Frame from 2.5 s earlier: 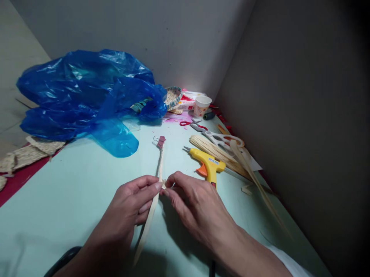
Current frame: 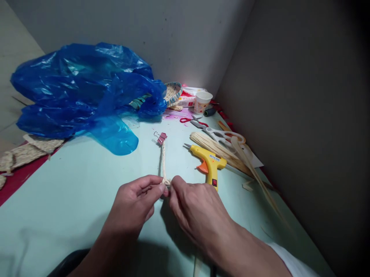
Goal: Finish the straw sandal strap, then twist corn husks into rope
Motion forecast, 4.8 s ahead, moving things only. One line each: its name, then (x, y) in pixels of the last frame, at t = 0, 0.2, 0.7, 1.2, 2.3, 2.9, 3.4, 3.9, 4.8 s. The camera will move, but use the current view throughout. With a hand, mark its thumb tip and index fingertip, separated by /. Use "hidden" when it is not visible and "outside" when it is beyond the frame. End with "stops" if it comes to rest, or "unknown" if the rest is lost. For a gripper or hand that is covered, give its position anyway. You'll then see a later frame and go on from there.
left hand: (172, 184)/(167, 185) (173, 184)/(170, 185) (174, 187)/(171, 183) (173, 191)/(172, 183) (166, 185)/(162, 179) (154, 184)/(156, 192) (161, 202)/(167, 191) (157, 189)/(157, 186) (171, 184)/(165, 192)
right hand: (171, 192)/(176, 201) (174, 199)/(175, 201) (173, 198)/(172, 206) (170, 198)/(173, 202) (161, 183)/(157, 191) (164, 186)/(159, 204) (161, 186)/(149, 192) (160, 185)/(151, 195) (171, 195)/(167, 187)

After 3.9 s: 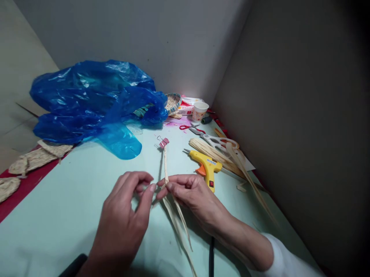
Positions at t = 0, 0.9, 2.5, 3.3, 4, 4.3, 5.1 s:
left hand: (162, 188)/(161, 186) (174, 184)/(168, 192) unknown
right hand: (164, 185)/(156, 194) (174, 194)/(170, 187) (166, 220)/(165, 220) (169, 189)/(179, 205) (168, 187)/(170, 204) (170, 191)/(169, 208) (171, 213)/(168, 221)

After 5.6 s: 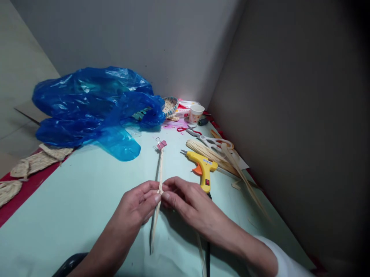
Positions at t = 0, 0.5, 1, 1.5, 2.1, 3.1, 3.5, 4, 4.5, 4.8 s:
long wide corn husk strip: (242, 176) (242, 176) (242, 176) (242, 176) (242, 176) (242, 176) (242, 176) (242, 176) (245, 182) (246, 185)
left hand: (165, 191)/(166, 189) (160, 192)/(157, 190) (155, 196)/(156, 207) (159, 218)/(171, 210) (162, 194)/(159, 194) (169, 193)/(167, 191) (169, 198)/(167, 193) (163, 196)/(160, 190) (165, 194)/(160, 197) (164, 192)/(158, 191)
right hand: (165, 191)/(163, 195) (166, 195)/(166, 213) (168, 197)/(172, 212) (166, 195)/(161, 209) (166, 192)/(167, 212) (171, 210)/(167, 217) (163, 224)/(160, 225) (172, 202)/(168, 205) (215, 160)/(210, 160) (231, 151)/(227, 155)

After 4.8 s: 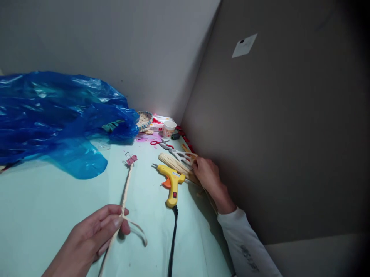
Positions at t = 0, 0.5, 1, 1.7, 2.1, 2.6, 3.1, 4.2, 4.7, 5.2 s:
corn husk braid with pink binder clip: (123, 208) (124, 203) (124, 203) (125, 203) (123, 204) (122, 203) (122, 203) (113, 204) (112, 205) (119, 202)
long wide corn husk strip: (208, 194) (164, 233) (140, 256) (139, 268) (135, 271) (131, 271) (137, 270) (203, 256) outside (131, 276)
left hand: (127, 212)/(122, 210) (127, 213)/(129, 217) (129, 216)/(127, 228) (130, 220)/(126, 230) (127, 221)/(122, 230) (129, 217)/(126, 226) (127, 220)/(120, 233) (117, 214)/(114, 228) (117, 214)/(115, 228) (120, 218)/(122, 220)
right hand: (196, 164)/(193, 167) (141, 210)/(151, 207) (127, 222)/(135, 226) (134, 218)/(133, 226) (133, 219)/(131, 225) (130, 216)/(130, 223) (133, 218)/(132, 223) unknown

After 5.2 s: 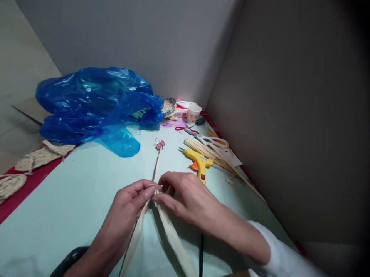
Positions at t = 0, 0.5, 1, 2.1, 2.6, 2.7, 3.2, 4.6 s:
long wide corn husk strip: (171, 235) (172, 224) (169, 199) (182, 227) (162, 193) (161, 194) (180, 230) (159, 230)
left hand: (158, 189)/(159, 192) (157, 182)/(151, 175) (161, 186)/(157, 189) (159, 188)/(156, 187) (160, 187)/(158, 190) (161, 187)/(157, 190) (158, 186)/(156, 192) (156, 192)/(156, 197)
right hand: (158, 192)/(162, 191) (162, 184)/(159, 181) (167, 185)/(168, 187) (157, 193)/(158, 199) (161, 194)/(163, 198) (160, 194)/(162, 197) (154, 189)/(160, 201) (157, 191)/(161, 200)

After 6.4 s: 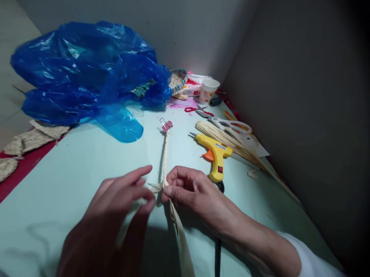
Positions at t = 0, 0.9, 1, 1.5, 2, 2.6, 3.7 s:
long wide corn husk strip: (182, 241) (201, 261) (199, 267) (203, 264) outside hidden (142, 269)
left hand: (150, 192)/(156, 190) (173, 188)/(166, 195) (173, 188)/(167, 195) (171, 187)/(168, 192) (169, 189)/(169, 194) (169, 190)/(165, 189) (157, 188)/(160, 187)
right hand: (164, 190)/(169, 191) (179, 193)/(178, 198) (180, 193)/(176, 199) (174, 192)/(175, 199) (178, 198)/(180, 203) (168, 207)/(162, 208) (165, 189)/(165, 200)

